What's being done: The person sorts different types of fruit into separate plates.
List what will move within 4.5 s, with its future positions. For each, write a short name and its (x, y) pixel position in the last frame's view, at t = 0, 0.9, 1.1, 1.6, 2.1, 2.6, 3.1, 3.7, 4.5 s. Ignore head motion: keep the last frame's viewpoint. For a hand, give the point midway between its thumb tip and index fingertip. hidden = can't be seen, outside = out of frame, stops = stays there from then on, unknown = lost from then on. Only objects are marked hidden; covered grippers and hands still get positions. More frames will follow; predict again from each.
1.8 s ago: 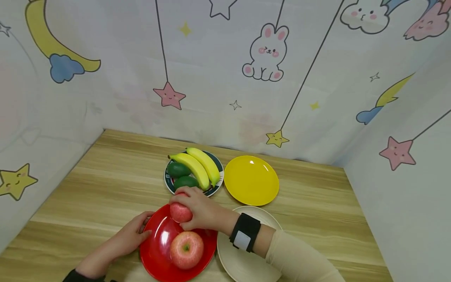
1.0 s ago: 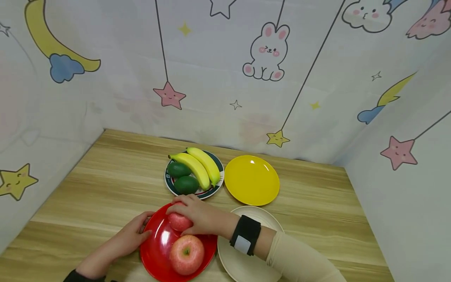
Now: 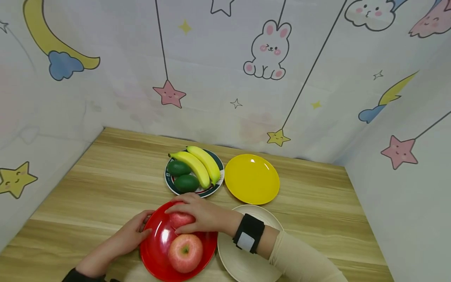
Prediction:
right hand: (170, 221) (183, 207) (201, 197) (245, 186) (270, 197) (278, 214) (282, 236) (278, 242) (278, 242)

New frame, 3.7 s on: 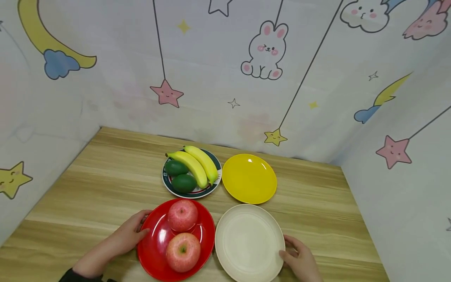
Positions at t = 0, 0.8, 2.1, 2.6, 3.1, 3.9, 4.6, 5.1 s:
left hand: (152, 220) (152, 220) (157, 192) (172, 174) (179, 160) (185, 162) stops

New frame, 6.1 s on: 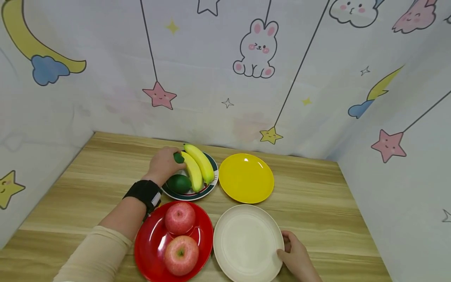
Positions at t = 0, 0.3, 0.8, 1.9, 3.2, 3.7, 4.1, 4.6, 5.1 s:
green avocado: (176, 158) (177, 158) (181, 157) (207, 163) (238, 184) (250, 199) (255, 211) (264, 226) (266, 249)
left hand: (180, 160) (180, 159) (185, 160) (210, 167) (238, 188) (249, 204) (253, 214) (262, 229) (264, 252)

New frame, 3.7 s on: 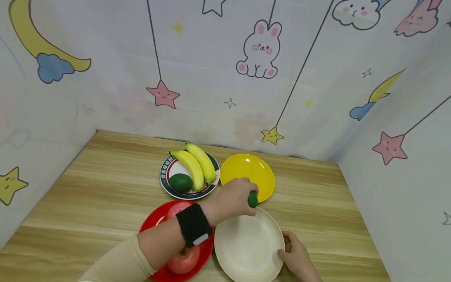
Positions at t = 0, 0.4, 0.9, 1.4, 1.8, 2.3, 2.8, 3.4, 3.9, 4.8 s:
green avocado: (251, 199) (256, 210) (265, 225) (267, 249) (269, 257) (267, 260) (267, 260) (268, 260) (271, 256) (268, 247)
left hand: (251, 203) (255, 214) (263, 229) (265, 251) (267, 259) (266, 263) (268, 262) (275, 260) (279, 254) (271, 222)

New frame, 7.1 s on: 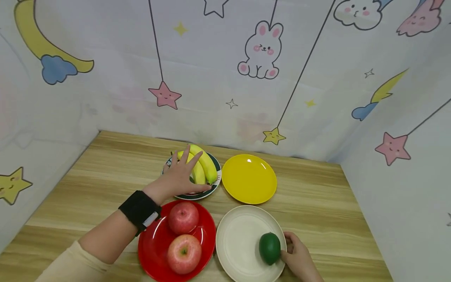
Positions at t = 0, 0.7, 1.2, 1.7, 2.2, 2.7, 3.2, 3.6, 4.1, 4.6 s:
green avocado: (183, 182) (183, 182) (189, 181) (190, 181) (188, 182) (189, 179) (189, 177) (188, 175) (189, 175) (193, 173)
left hand: (202, 169) (193, 180) (193, 184) (193, 184) (191, 185) (191, 183) (192, 183) (191, 180) (192, 180) (195, 179)

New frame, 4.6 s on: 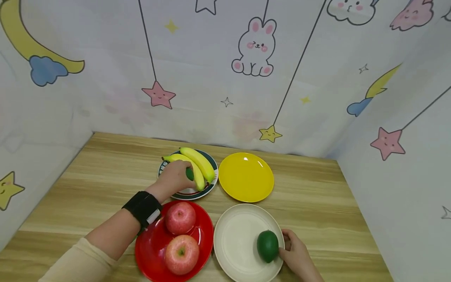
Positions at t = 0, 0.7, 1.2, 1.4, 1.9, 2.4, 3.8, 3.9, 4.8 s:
green avocado: (188, 173) (203, 174) (212, 176) (215, 177) (223, 179) (229, 185) (249, 214) (250, 215) (252, 223)
left hand: (191, 179) (206, 179) (214, 183) (217, 184) (223, 186) (230, 191) (248, 218) (248, 220) (250, 228)

